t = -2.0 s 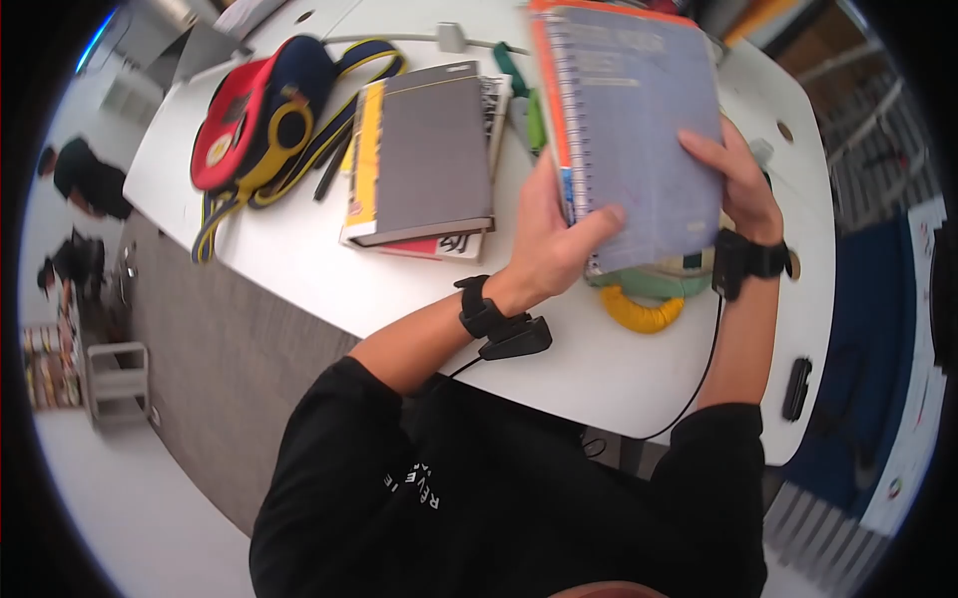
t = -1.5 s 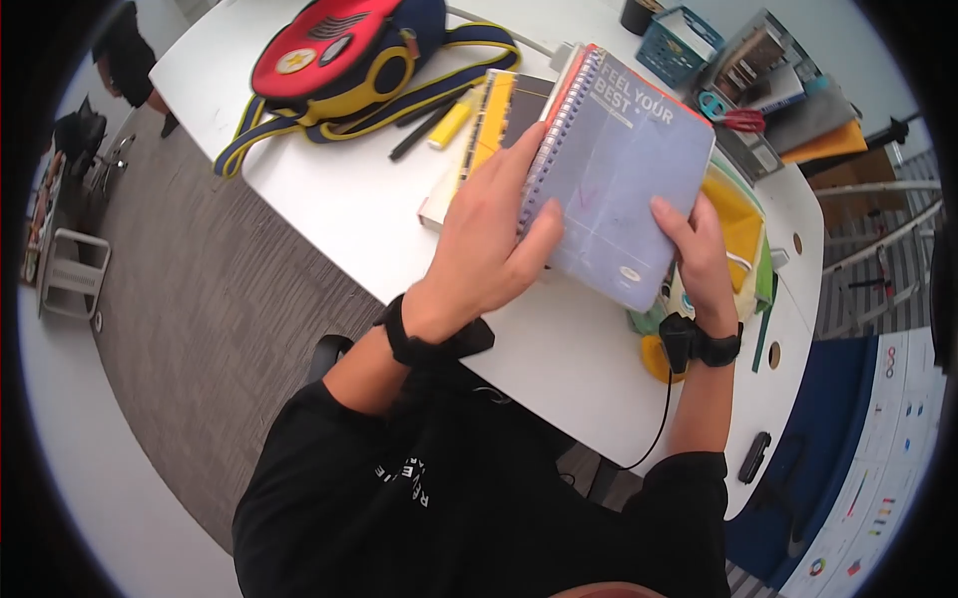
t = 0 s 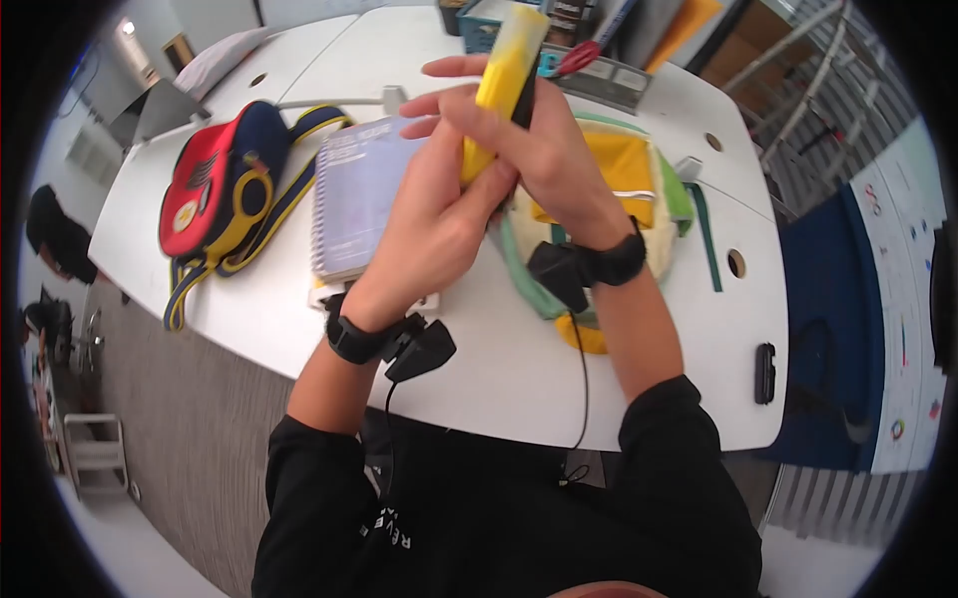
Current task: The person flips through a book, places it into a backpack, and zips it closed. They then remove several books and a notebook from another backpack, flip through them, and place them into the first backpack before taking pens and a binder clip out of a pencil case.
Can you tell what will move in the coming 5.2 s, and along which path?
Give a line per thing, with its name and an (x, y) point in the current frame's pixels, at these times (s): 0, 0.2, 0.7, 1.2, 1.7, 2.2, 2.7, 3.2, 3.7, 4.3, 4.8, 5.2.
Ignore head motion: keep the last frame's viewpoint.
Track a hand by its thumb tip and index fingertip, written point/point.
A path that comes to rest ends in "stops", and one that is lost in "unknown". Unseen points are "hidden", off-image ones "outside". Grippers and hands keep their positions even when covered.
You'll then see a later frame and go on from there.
yellow highlighter: (501, 87) (626, 61) (704, 56) (605, 34) (637, 8) (648, 19) (657, 43) (682, 49) (660, 29) (634, 6) (624, 2) (605, 4)
black marker: hidden (641, 67) (592, 90) (544, 53) (574, 49) (601, 54) (608, 61) (635, 53) (613, 47) (603, 41) (584, 50) (567, 51)
black marker: hidden hidden (708, 90) (631, 73) (678, 79) (650, 77) (643, 84) (661, 82) (642, 78) (634, 71) (625, 68) (615, 70)
left hand: (518, 162)/(510, 119) (601, 124)/(592, 71) (579, 97)/(591, 84) (555, 74)/(556, 49) (533, 66)/(534, 54) (579, 106)/(563, 99) (589, 105)/(582, 131) (587, 101)/(592, 106) (525, 75)/(522, 79) (527, 110)/(533, 98) (530, 107)/(533, 86) (524, 93)/(519, 79)
right hand: (463, 104)/(442, 73) (594, 44)/(570, 28) (692, 49)/(662, 31) (577, 60)/(570, 67) (645, 37)/(626, 37) (616, 33)/(595, 32) (619, 46)/(597, 49) (663, 38)/(637, 29) (635, 35)/(612, 29) (623, 28)/(599, 22) (598, 28)/(579, 22) (578, 33)/(564, 26)

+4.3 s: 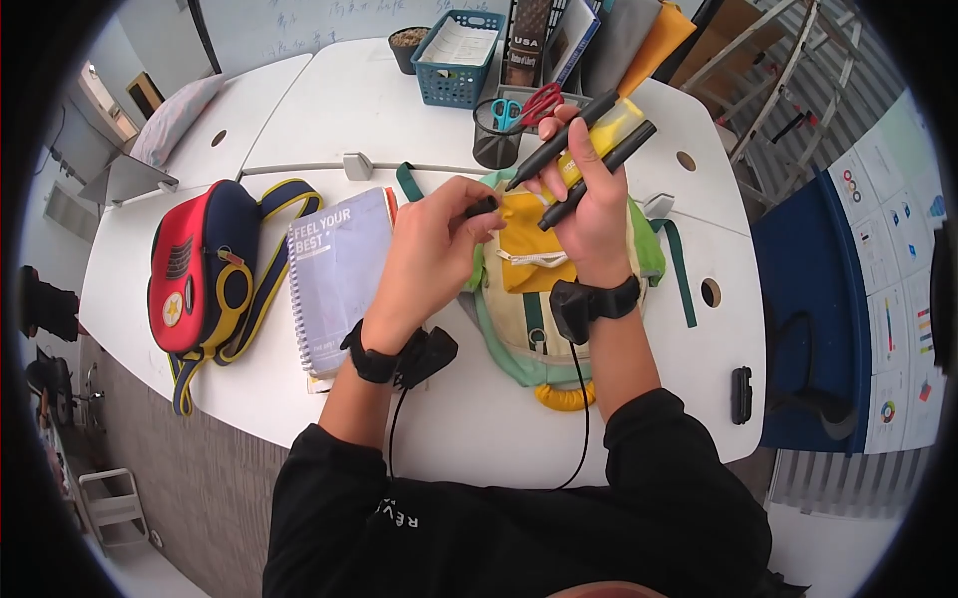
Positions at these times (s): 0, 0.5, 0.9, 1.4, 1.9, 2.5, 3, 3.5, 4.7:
yellow highlighter: (599, 142) (589, 147) (577, 150) (573, 146) (574, 159) (550, 148) (493, 176) (499, 198) (582, 183)
black marker: (563, 139) (543, 152) (524, 158) (528, 159) (536, 163) (519, 157) (480, 150) (471, 172) (575, 158)
black marker: (597, 175) (587, 180) (576, 184) (568, 184) (569, 193) (562, 179) (499, 200) (477, 228) (522, 194)
left hand: (487, 219)/(492, 201) (490, 220)/(490, 193) (481, 210)/(475, 190) (499, 215)/(493, 193) (481, 215)/(483, 193) (511, 223)/(502, 210) (492, 211)/(456, 158) (444, 233)/(445, 209) (514, 239)/(490, 244)
right hand: (586, 123)/(559, 111) (557, 135)/(536, 120) (534, 143)/(519, 125) (543, 137)/(525, 131) (539, 151)/(519, 145) (519, 143)/(498, 140) (483, 205)/(492, 176) (494, 233)/(506, 185) (543, 149)/(520, 159)

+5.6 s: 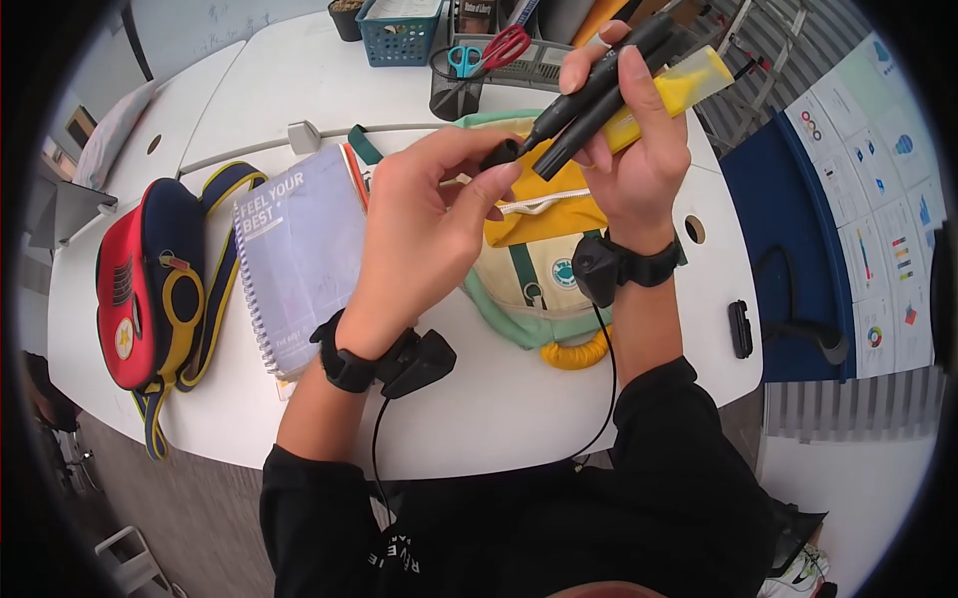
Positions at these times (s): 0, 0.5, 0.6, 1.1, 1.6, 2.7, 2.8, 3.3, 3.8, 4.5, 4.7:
yellow highlighter: (659, 102) (640, 91) (644, 93) (614, 93) (628, 84) (712, 98) (707, 96) (687, 100) (645, 103) (606, 115) (597, 113)
black marker: (594, 117) (579, 103) (582, 104) (578, 79) (569, 103) (682, 72) (672, 70) (620, 95) (581, 100) (541, 111) (539, 112)
black marker: (593, 84) (555, 95) (556, 93) (526, 98) (429, 93) (449, 102) (439, 105) (460, 117) (463, 115) (431, 112) (419, 115)
left hand: (505, 170)/(517, 143) (501, 169)/(511, 143) (499, 162)/(502, 137) (475, 161)/(479, 141) (469, 126)/(460, 134) (530, 157)/(530, 221) (514, 148)/(532, 187) (510, 171)/(528, 157) (513, 169)/(523, 155) (486, 177)/(500, 168) (487, 176)/(501, 170)
right hand: (652, 61)/(602, 26) (610, 60)/(564, 43) (600, 60)/(557, 46) (555, 70)/(524, 58) (599, 52)/(528, 45) (744, 56)/(699, 60) (733, 53)/(682, 57) (670, 54)/(614, 68) (591, 69)/(570, 74) (567, 67)/(540, 101) (559, 69)/(535, 93)

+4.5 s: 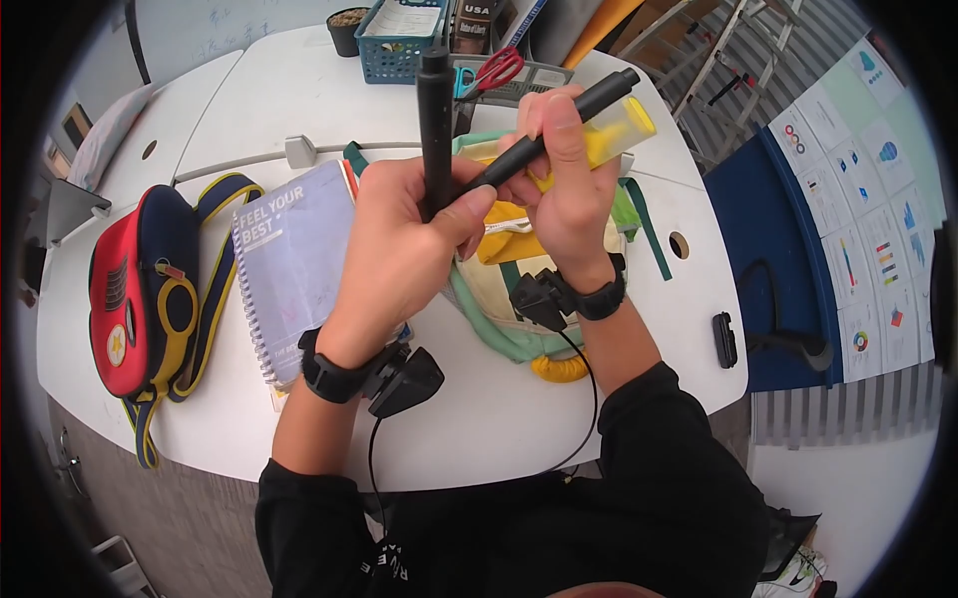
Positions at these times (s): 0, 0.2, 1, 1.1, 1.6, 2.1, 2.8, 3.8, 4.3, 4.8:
yellow highlighter: (599, 142) (591, 141) (485, 180) (509, 175) (538, 128) (664, 101) (617, 103) (556, 132) (547, 116) (529, 124)
black marker: (539, 138) (537, 138) (429, 105) (431, 104) (423, 120) (406, 171) (462, 126) (405, 157) (393, 99) (422, 115)
black marker: (436, 135) (425, 137) (412, 145) (411, 139) (430, 181) (401, 237) (448, 180) (441, 226) (406, 165) (440, 182)
left hand: (486, 198)/(498, 189) (487, 196)/(500, 191) (498, 161)/(478, 207) (495, 158)/(477, 213) (529, 180)/(507, 196) (542, 201)/(537, 247) (532, 205)/(516, 188) (523, 201)/(510, 149) (502, 158)/(510, 172) (527, 170)/(500, 157)
right hand: (565, 98)/(539, 128) (558, 100)/(534, 120) (512, 183)/(493, 150) (522, 166)/(502, 130) (582, 89)/(510, 89) (692, 83)/(653, 60) (656, 84)/(590, 66) (596, 112)/(524, 111) (548, 115)/(528, 97) (547, 101)/(498, 121)

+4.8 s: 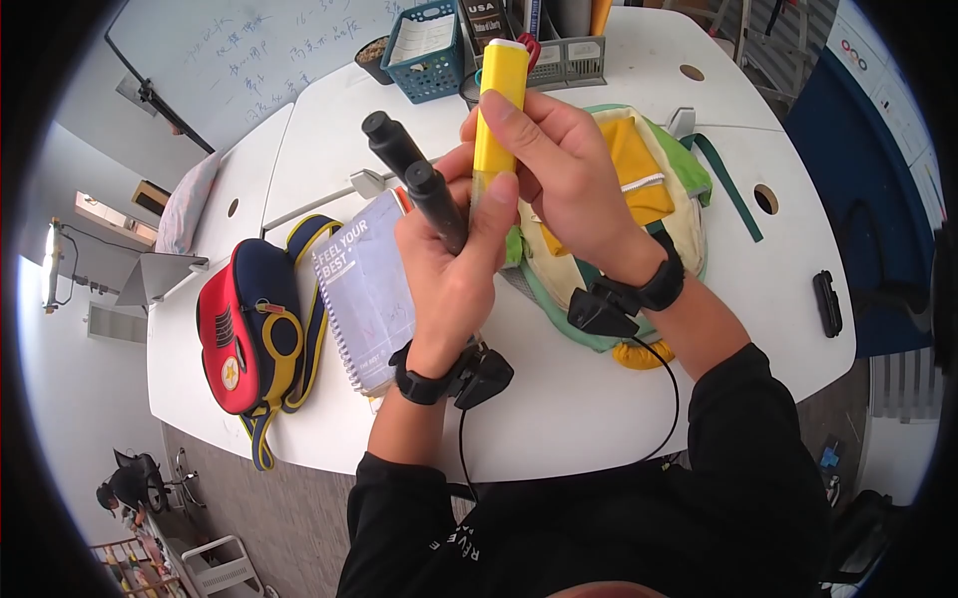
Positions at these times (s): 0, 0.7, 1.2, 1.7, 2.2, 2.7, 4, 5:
yellow highlighter: (497, 127) (563, 73) (526, 97) (507, 123) (465, 147) (551, 190) (594, 113) (599, 209)
black marker: (400, 154) (412, 137) (401, 145) (390, 162) (424, 159) (531, 167) (563, 79) hidden
black marker: (437, 206) (445, 198) (424, 202) (439, 223) (467, 224) (502, 231) (562, 106) hidden
green, cream and yellow backpack: (599, 224) (599, 224) (599, 224) (599, 224) (599, 224) (599, 224) (599, 224) (568, 254)
left hand: (507, 174)/(499, 162) (517, 187)/(519, 210) (525, 187)/(502, 153) (509, 192)/(490, 165) (526, 216)/(518, 206) (568, 233)/(567, 250) (613, 245)/(579, 200) (578, 268)/(583, 252)
right hand: (487, 105)/(463, 137) (591, 39)/(530, 66) (518, 103)/(484, 107) (506, 107)/(471, 134) (460, 156)/(434, 171) (493, 189)/(480, 151) (547, 129)/(557, 119) (599, 228)/(597, 220)

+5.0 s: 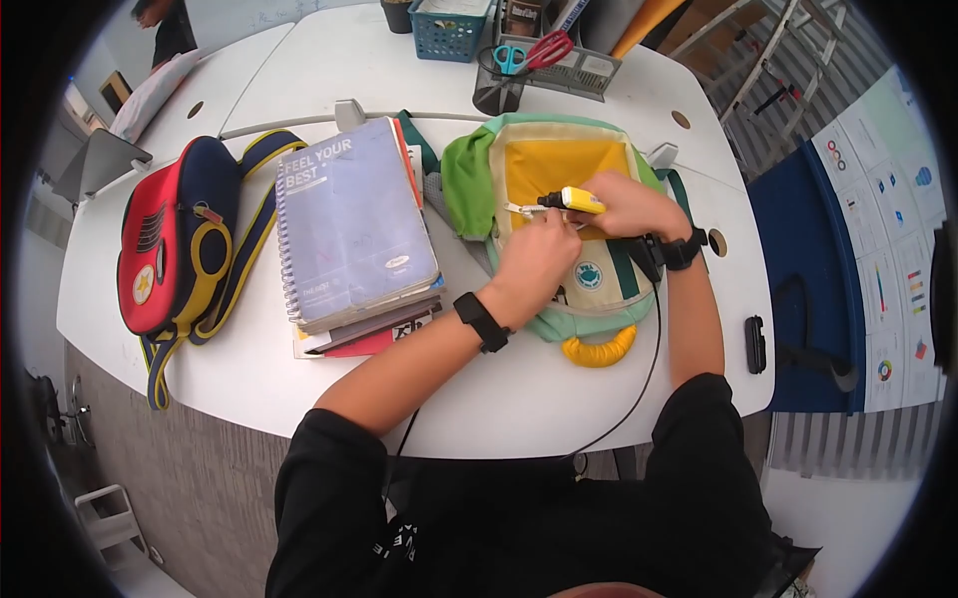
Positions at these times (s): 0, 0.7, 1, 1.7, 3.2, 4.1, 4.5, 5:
left hand: (546, 249)/(555, 236) (546, 250)/(554, 236) (561, 249)/(576, 231) (545, 246)/(552, 239) (510, 227)/(519, 211) (526, 218)/(524, 206) (540, 210)/(524, 215) (537, 215)/(513, 220)
right hand: (578, 217)/(576, 210) (596, 221)/(584, 213) (593, 204)/(577, 195) (576, 197)/(569, 173) (561, 210)/(558, 197) (554, 205)/(566, 207) (586, 192)/(596, 196) (681, 170)/(680, 176)

